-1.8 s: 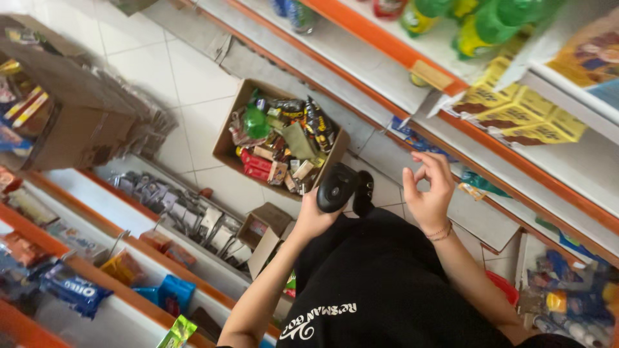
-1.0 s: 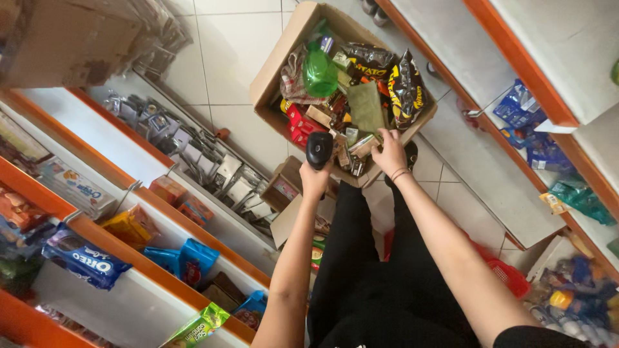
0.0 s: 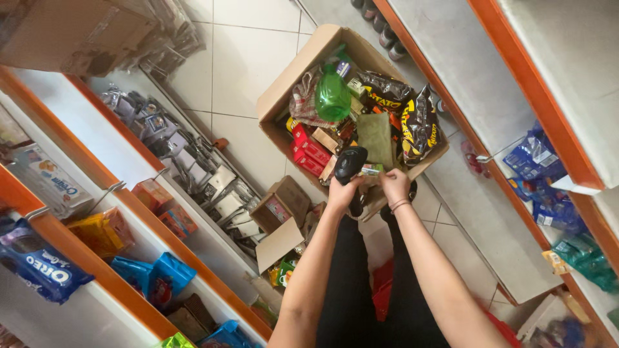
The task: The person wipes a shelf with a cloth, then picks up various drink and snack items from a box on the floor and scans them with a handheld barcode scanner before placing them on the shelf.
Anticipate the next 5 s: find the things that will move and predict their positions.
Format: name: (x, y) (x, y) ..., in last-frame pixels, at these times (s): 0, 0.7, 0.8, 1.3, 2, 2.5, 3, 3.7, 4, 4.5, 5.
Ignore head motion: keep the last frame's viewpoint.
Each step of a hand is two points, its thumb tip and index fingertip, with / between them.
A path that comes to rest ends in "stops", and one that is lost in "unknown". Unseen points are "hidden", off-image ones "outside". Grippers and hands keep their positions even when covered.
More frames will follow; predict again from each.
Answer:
black handheld barcode scanner: (350, 163) (345, 165) (328, 178) (379, 318) outside outside outside outside outside outside outside
small brown chocolate milk carton: (372, 169) (370, 165) (368, 163) (468, 208) (481, 261) (562, 333) outside outside outside outside outside
left hand: (363, 177)/(360, 169) (361, 184)/(357, 171) (348, 196)/(340, 179) outside/(384, 333) outside outside outside outside outside outside outside
right hand: (379, 168)/(383, 173) (363, 177)/(357, 166) (368, 175)/(361, 160) (488, 228)/(453, 184) (517, 298)/(479, 239) outside/(567, 337) outside outside outside outside outside

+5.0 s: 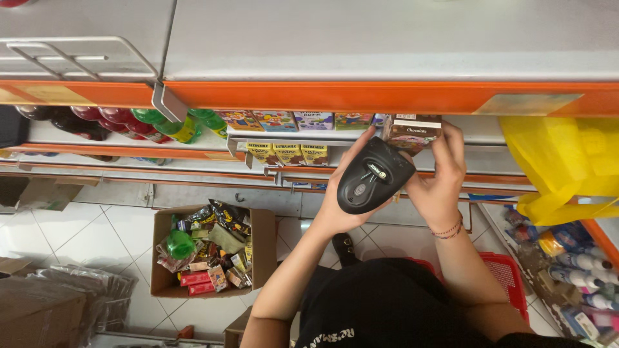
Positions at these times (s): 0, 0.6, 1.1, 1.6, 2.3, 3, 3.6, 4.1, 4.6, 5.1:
black handheld barcode scanner: (373, 176) (378, 177) (380, 176) (383, 176) (329, 206) (245, 302) (220, 284) (218, 270) (215, 277) (171, 303)
small brown chocolate milk carton: (412, 132) (403, 130) (398, 127) (397, 121) (397, 123) hidden hidden hidden hidden hidden
small brown and peach milk carton: (219, 278) (219, 278) (219, 278) (219, 278) (219, 278) (219, 278) (219, 278) (222, 256) (223, 263) (198, 284)
left hand: (393, 199)/(377, 138) (384, 194)/(388, 163) (385, 193)/(389, 166) (390, 194)/(389, 163) (351, 223)/(343, 211) (259, 307)/(254, 305) (228, 284)/(227, 285) (225, 268)/(226, 269) (224, 275)/(223, 274) (185, 307)/(175, 297)
right hand: (403, 154)/(420, 127) (394, 147)/(423, 119) (394, 135)/(426, 116) (394, 127)/(424, 106) (388, 171)/(407, 157) (255, 248)/(246, 243) (237, 255)/(232, 251) (225, 257)/(228, 250) (228, 256)/(228, 255) (212, 277)/(205, 273)

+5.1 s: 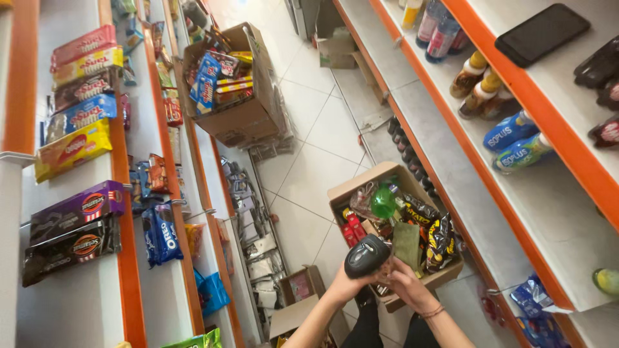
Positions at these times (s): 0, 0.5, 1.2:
black handheld barcode scanner: (367, 256) (369, 267) (397, 297)
small brown and peach milk carton: (387, 267) (401, 238) (453, 243)
left hand: (375, 277)/(373, 256) (386, 295)/(383, 277) (407, 319)/(399, 304)
right hand: (390, 271)/(383, 255) (400, 238)/(400, 219) (451, 246)/(446, 211)

